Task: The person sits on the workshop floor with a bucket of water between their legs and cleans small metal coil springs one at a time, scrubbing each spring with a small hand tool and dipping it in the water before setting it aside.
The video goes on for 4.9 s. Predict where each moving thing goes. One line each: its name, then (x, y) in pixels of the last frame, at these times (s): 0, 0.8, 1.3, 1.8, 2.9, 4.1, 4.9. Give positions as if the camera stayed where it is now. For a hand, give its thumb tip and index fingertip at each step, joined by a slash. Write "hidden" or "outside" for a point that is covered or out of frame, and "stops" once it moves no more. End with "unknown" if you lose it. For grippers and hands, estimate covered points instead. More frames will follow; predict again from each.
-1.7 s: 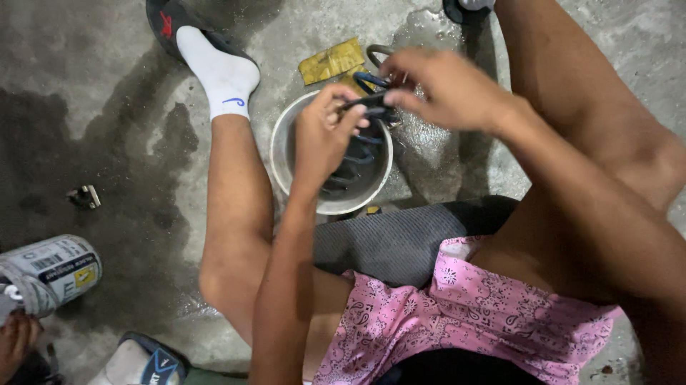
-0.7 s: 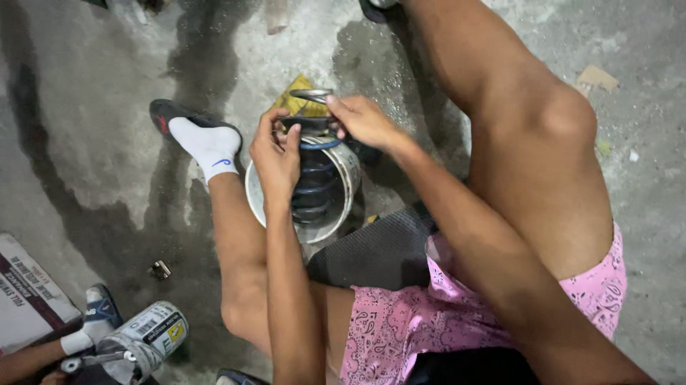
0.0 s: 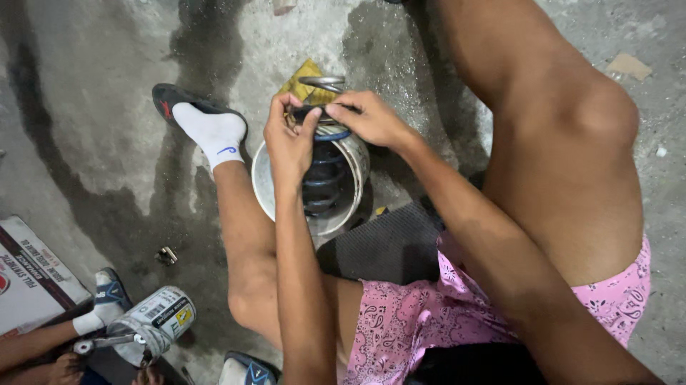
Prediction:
small black sandpaper piece: (311, 111) (331, 108) (319, 109) (322, 108) (333, 117) (296, 142) (293, 154)
left hand: (316, 112)/(302, 102) (313, 109)/(308, 102) (309, 105)/(306, 107) (326, 103)/(315, 102) (328, 113)/(320, 109) (284, 135)/(281, 135) (296, 144)/(298, 136)
right hand: (329, 108)/(335, 115) (340, 73)/(339, 108) (343, 69)/(342, 110) (335, 100)/(349, 118) (341, 101)/(333, 111) (341, 74)/(330, 85) (345, 67)/(335, 72)

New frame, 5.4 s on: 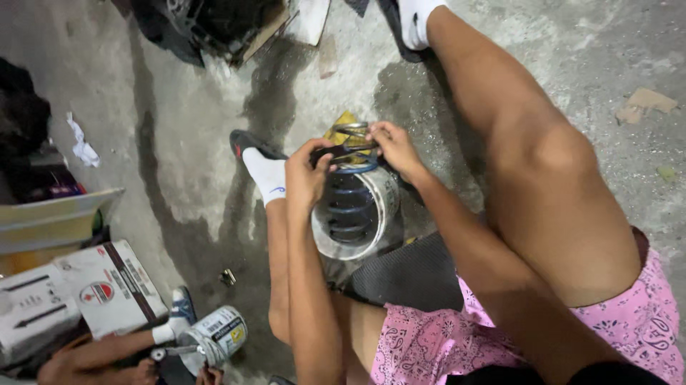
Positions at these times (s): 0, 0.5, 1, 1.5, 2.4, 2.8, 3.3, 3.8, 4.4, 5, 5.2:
blue metal coil spring: (352, 182) (353, 185) (358, 183) (366, 172) (375, 175) (372, 175) (371, 175) (377, 170) (353, 178) stops
small black sandpaper piece: (325, 156) (335, 155) (362, 138) (384, 129) (391, 130) (389, 128) (391, 132) (437, 122) (385, 135) (395, 131) (400, 134)
left hand: (330, 157)/(328, 147) (342, 156)/(341, 146) (359, 141)/(351, 129) (355, 145)/(352, 131) (360, 146)/(362, 132) (357, 148)/(358, 132) (360, 144)/(358, 133) (361, 148)/(364, 134) (374, 149)/(363, 136) (391, 125)/(386, 119) (394, 129)/(391, 120)
right hand: (365, 120)/(359, 123) (347, 157)/(350, 151) (356, 151)/(346, 125) (390, 134)/(379, 120) (404, 136)/(386, 126) (397, 140)/(378, 128) (408, 137)/(388, 124) (443, 132)/(438, 121) (395, 140)/(382, 128) (385, 138)/(374, 122) (392, 144)/(384, 122)

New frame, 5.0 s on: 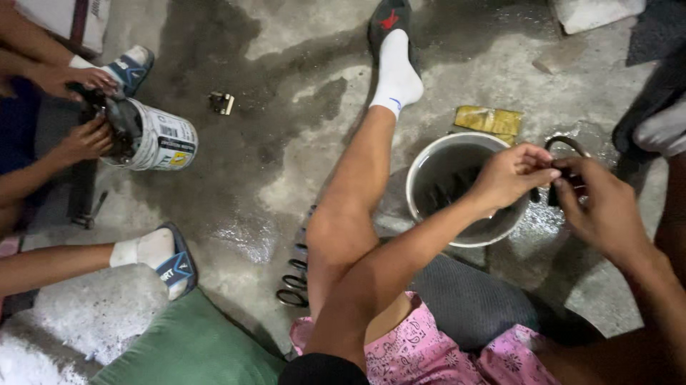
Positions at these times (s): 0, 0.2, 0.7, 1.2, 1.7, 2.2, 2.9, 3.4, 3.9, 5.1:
blue metal coil spring: (504, 180) (504, 180) (504, 180) (504, 180) (504, 180) (512, 186) (512, 185) (515, 194) (519, 188) (521, 185)
small black sandpaper piece: (560, 184) (561, 190) (562, 188) (567, 197) (573, 179) (621, 176) (565, 164) (572, 202) (559, 164) (582, 185)
left hand: (555, 174)/(550, 162) (556, 180)/(553, 168) (572, 179)/(565, 169) (566, 179)/(572, 175) (551, 164)/(557, 161) (532, 173)/(527, 167) (529, 207)/(508, 181) (533, 220)/(513, 191) (537, 213)/(518, 188) (532, 205)/(512, 188)
right hand: (559, 183)/(567, 162) (557, 193)/(572, 171) (574, 190)/(574, 178) (566, 196)/(591, 188) (595, 173)/(600, 167) (609, 174)/(612, 162) (558, 182)/(558, 165) (570, 218)/(574, 199) (571, 179)/(556, 158) (581, 195)/(589, 181)

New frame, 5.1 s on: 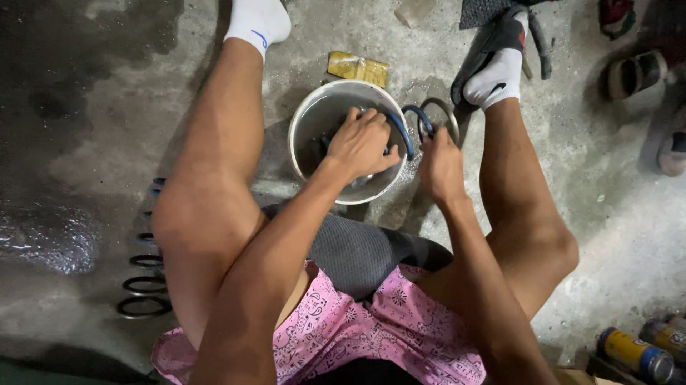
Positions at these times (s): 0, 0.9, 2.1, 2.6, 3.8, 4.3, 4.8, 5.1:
blue metal coil spring: (388, 134) (385, 137) (382, 137) (380, 146) (379, 145) stops
small black sandpaper piece: (429, 133) (426, 150) (406, 123) (419, 153) (418, 148) (405, 128) (406, 141) (409, 136)
left hand: (395, 152)/(378, 138) (385, 153)/(373, 148) (381, 164)/(371, 155) (383, 155)/(370, 151) (380, 128)/(361, 128) (377, 135)/(356, 139) (374, 135)/(357, 131) (373, 137)/(359, 133)
right hand: (428, 141)/(433, 129) (426, 151)/(425, 143) (408, 117)/(409, 128) (419, 150)/(413, 152) (418, 153)/(423, 134) (407, 126)/(401, 125) (408, 145)/(407, 129) (412, 138)/(405, 128)

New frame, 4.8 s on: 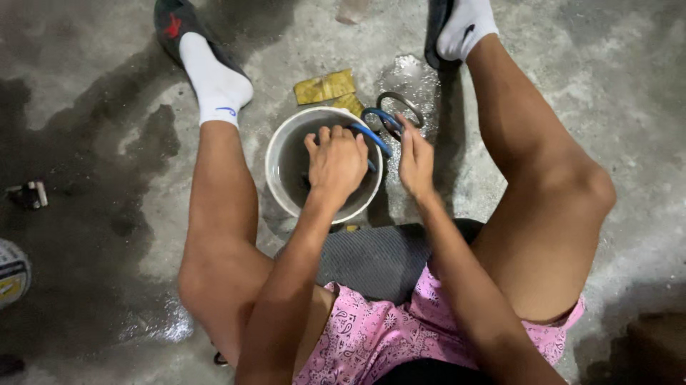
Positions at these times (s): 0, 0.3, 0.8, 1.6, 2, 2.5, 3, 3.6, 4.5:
blue metal coil spring: (362, 144) (365, 142) (363, 143) (340, 152) (350, 154) (359, 151) (355, 149) (352, 150) (361, 152)
small black sandpaper piece: (401, 126) (400, 120) (385, 117) (378, 167) (368, 168) (400, 150) (389, 151) (401, 147) (411, 148)
left hand: (361, 138)/(348, 140) (363, 139)/(351, 140) (371, 144)/(356, 144) (319, 120)/(320, 130) (330, 124)/(339, 131) (366, 155)/(361, 132) (368, 162)/(349, 133) (345, 155)/(336, 151) (354, 145)/(341, 146)
right hand: (404, 129)/(398, 113) (402, 122)/(394, 115) (390, 119)/(387, 120) (397, 148)/(394, 151) (392, 147)/(384, 152) (417, 128)/(407, 123) (405, 133)/(386, 137) (405, 136)/(396, 139) (409, 144)/(409, 144)

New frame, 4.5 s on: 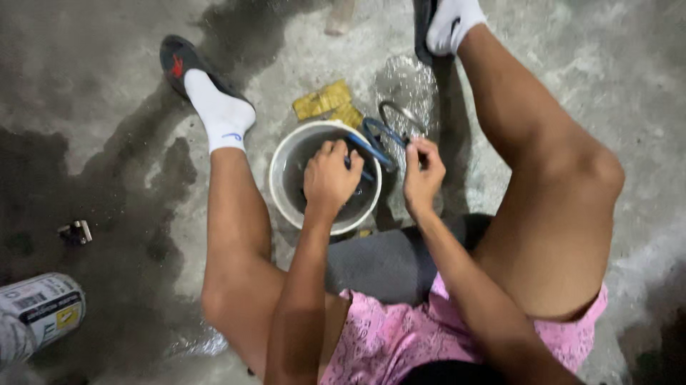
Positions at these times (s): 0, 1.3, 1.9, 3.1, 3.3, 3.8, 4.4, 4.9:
small black sandpaper piece: (414, 148) (405, 148) (395, 132) (414, 136) (396, 122) (408, 128) (389, 125) (403, 142)
right hand: (411, 144)/(412, 144) (400, 143)/(410, 141) (388, 129)/(393, 126) (412, 139)/(414, 135) (391, 123)/(396, 120) (408, 131)/(412, 125) (388, 126)/(385, 121) (394, 142)/(389, 122)

